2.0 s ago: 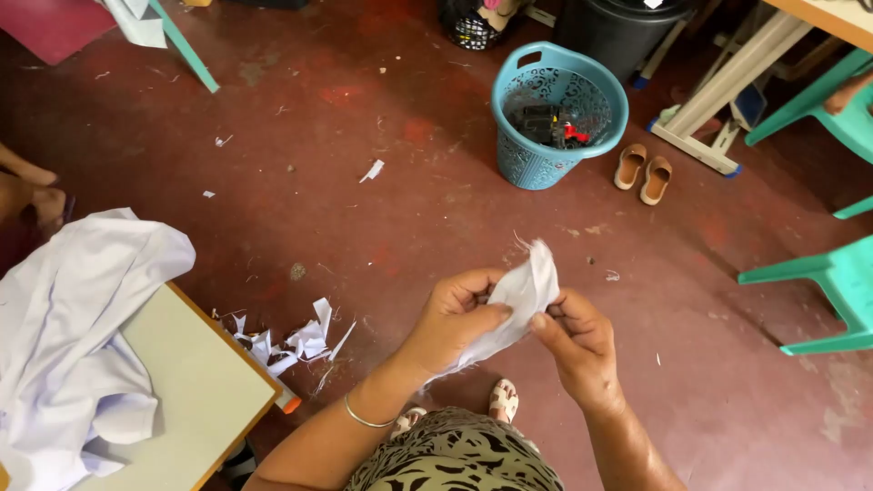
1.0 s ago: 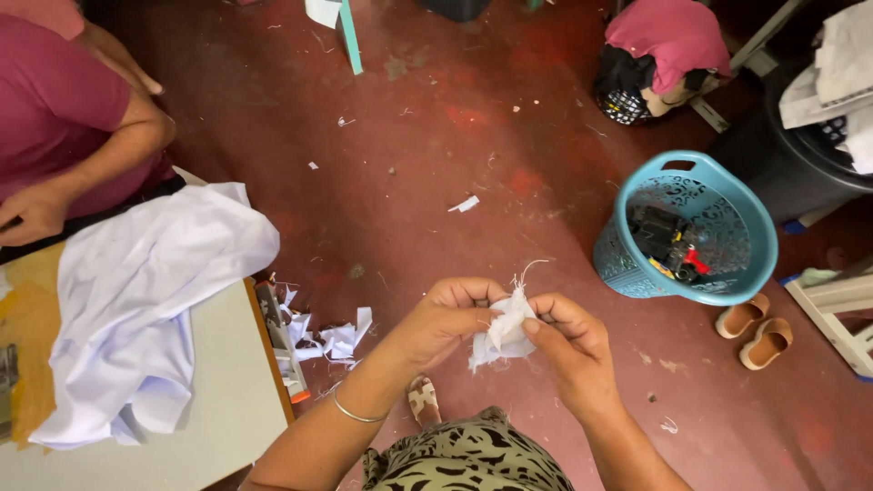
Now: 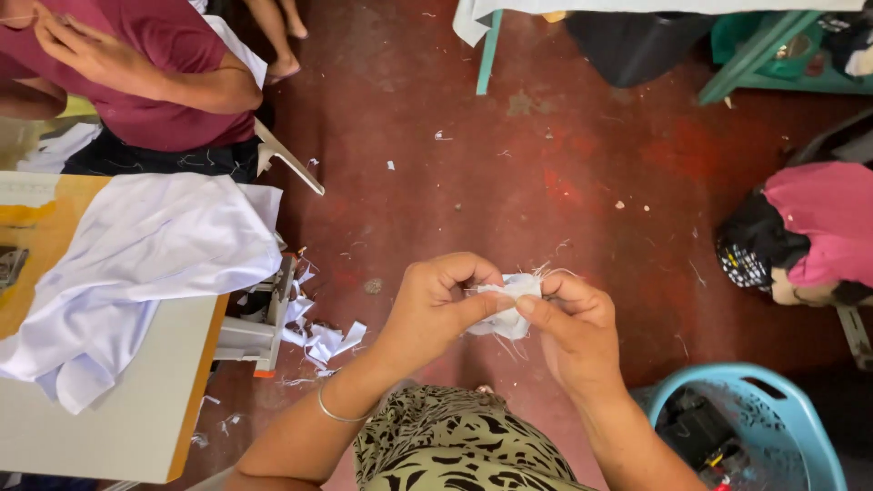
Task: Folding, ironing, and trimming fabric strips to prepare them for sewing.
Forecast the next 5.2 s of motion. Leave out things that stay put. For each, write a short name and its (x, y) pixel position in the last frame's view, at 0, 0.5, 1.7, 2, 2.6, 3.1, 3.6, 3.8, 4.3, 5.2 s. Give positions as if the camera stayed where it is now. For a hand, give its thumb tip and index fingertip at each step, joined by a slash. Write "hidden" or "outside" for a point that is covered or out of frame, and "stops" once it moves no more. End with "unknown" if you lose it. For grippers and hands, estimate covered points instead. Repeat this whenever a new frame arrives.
white fabric strip: (507, 303) (511, 172) outside outside (355, 187) (237, 471) outside outside outside outside
left hand: (509, 303)/(502, 294) (518, 157)/(515, 152) outside outside (350, 180)/(357, 180) (237, 460)/(249, 459) outside outside outside outside
right hand: (516, 302)/(527, 307) (530, 157)/(544, 140) outside outside (311, 125)/(321, 126) (198, 478)/(196, 475) outside outside outside outside

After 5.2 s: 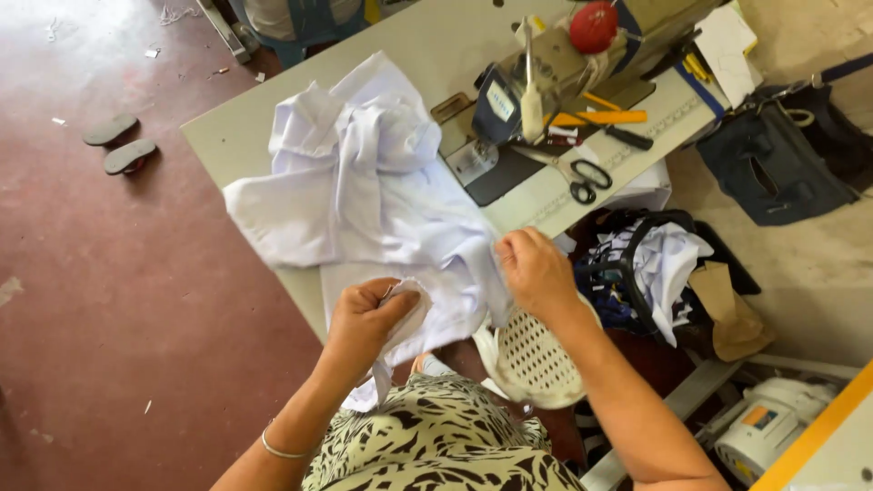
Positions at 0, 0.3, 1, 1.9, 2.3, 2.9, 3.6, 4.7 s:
white fabric strip: (401, 325) (430, 274) (425, 244) (402, 244) (396, 248) (368, 226) (357, 217) (365, 246)
red-handled thread snips: (561, 134) (561, 134) hidden (426, 217) (417, 219) (481, 207) (521, 200) (521, 200)
left hand: (410, 302)/(415, 309) (436, 254)/(437, 259) (425, 222)/(428, 225) (399, 219)/(376, 252) (392, 232)/(376, 259) (357, 215)/(372, 208) (317, 208)/(302, 187) (362, 235)/(362, 241)
right hand: (498, 245)/(509, 250) (560, 166)/(558, 163) (566, 157)/(563, 147) (454, 242)/(447, 223) (441, 239)/(435, 222) (492, 195)/(492, 176) (397, 234)/(396, 219) (381, 208)/(375, 223)

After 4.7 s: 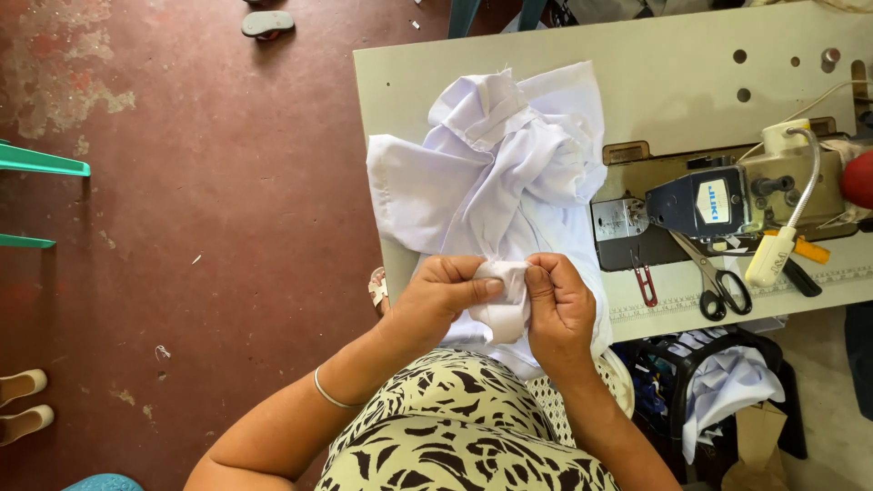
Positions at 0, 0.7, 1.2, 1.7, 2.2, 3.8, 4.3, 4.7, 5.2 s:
white fabric strip: (503, 297) (506, 301) (510, 297) (477, 292) (458, 282) (518, 229) (541, 229) (562, 228) (590, 228)
left hand: (507, 287)/(506, 295) (519, 298)/(522, 286) (516, 306)/(483, 245) (476, 282)/(467, 260) (474, 279)/(469, 288) (526, 197)/(523, 203) unknown
right hand: (537, 266)/(520, 275) (528, 268)/(512, 276) (529, 287)/(518, 296) (516, 308)/(521, 287) (496, 316)/(502, 279) (655, 348)/(650, 352) (804, 277)/(795, 291) (821, 256)/(817, 266) (794, 304)/(786, 301)

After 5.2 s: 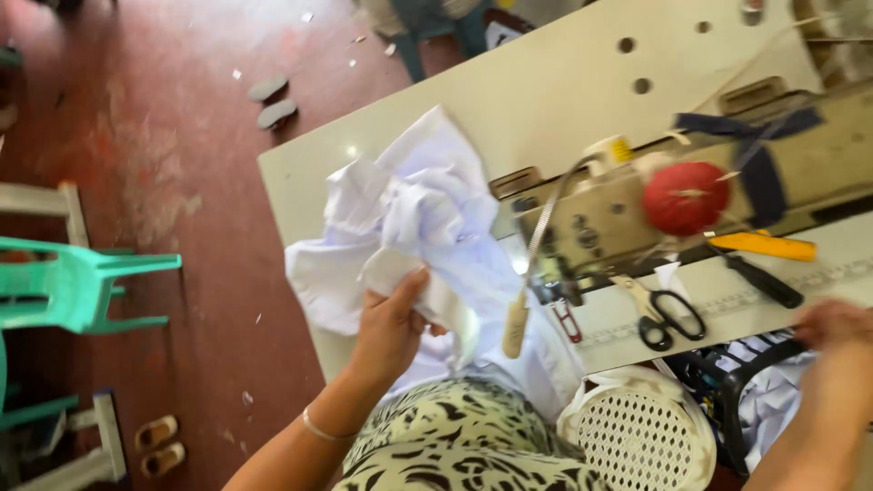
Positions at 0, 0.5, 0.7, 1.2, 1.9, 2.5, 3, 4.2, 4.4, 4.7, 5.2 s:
white fabric strip: (426, 291) (419, 300) (421, 301) (439, 302) (438, 291) (429, 291) (447, 306) (419, 299) (425, 298) (441, 273) (434, 267)
left hand: (425, 271)/(432, 281) (426, 304)/(432, 289) (444, 320)/(446, 318) (452, 326)/(453, 324) (451, 318)/(454, 319) (438, 297)/(437, 300) (436, 302)/(451, 294) (446, 317)/(452, 319) (452, 312)/(457, 317) (442, 287)/(449, 294) (438, 288)/(442, 301)
right hand: (809, 310)/(798, 308) (455, 338)/(449, 336) (450, 324)/(445, 321) (473, 339)/(471, 344) (440, 335)/(446, 340) (429, 369)/(434, 388) (462, 346)/(460, 351) (442, 337)/(440, 346) (437, 329)/(435, 344) (457, 331)/(454, 348) (415, 356)/(414, 373)

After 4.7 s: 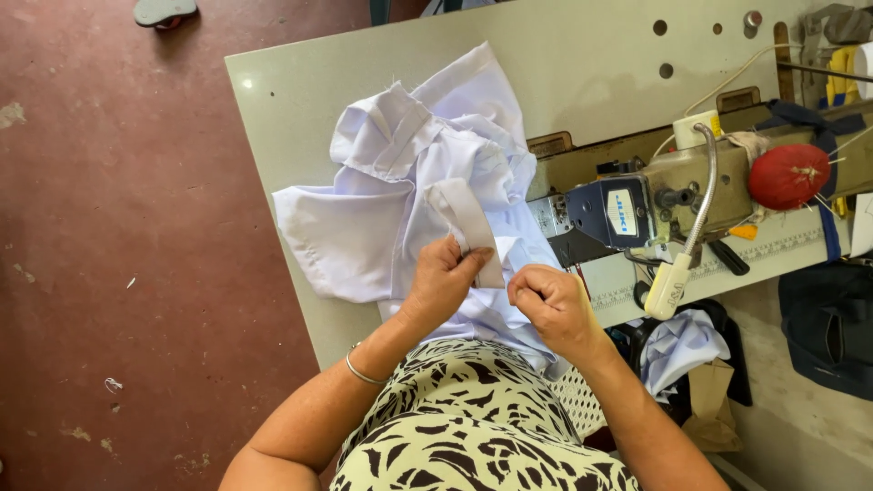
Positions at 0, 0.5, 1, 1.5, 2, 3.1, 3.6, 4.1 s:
white fabric strip: (473, 232) (472, 224) (446, 206) (471, 230) (492, 243) (488, 249) (471, 215) (514, 262)
left hand: (475, 246)/(479, 254) (476, 247)/(479, 261) (467, 225)/(468, 235) (452, 204)/(467, 209) (510, 262)/(514, 263) (487, 251)/(482, 266) (458, 220)/(446, 237) (509, 254)/(514, 232)
right hand: (515, 292)/(513, 309) (517, 317)/(510, 335) (538, 319)/(535, 306) (539, 290)/(530, 304) (533, 279)/(537, 271) (524, 293)/(527, 296) (523, 332)/(520, 343) (531, 320)/(541, 283)

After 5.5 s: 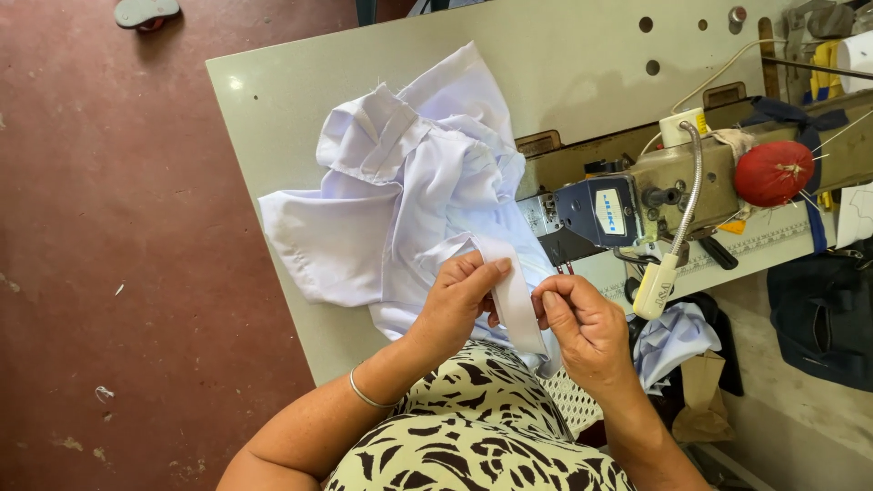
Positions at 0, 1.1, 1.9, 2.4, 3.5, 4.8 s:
white fabric strip: (510, 286) (488, 274) (482, 262) (486, 274) (471, 264) (477, 270)
left hand: (505, 265)/(510, 277) (464, 219)/(469, 238) (509, 280)/(511, 288) (497, 282)/(501, 291) (489, 292)/(490, 310) (481, 288)/(487, 305)
right hand: (549, 291)/(535, 297) (532, 320)/(522, 291) (522, 284)/(526, 273) (524, 293)/(520, 302) (492, 286)/(496, 271) (502, 283)/(500, 297)

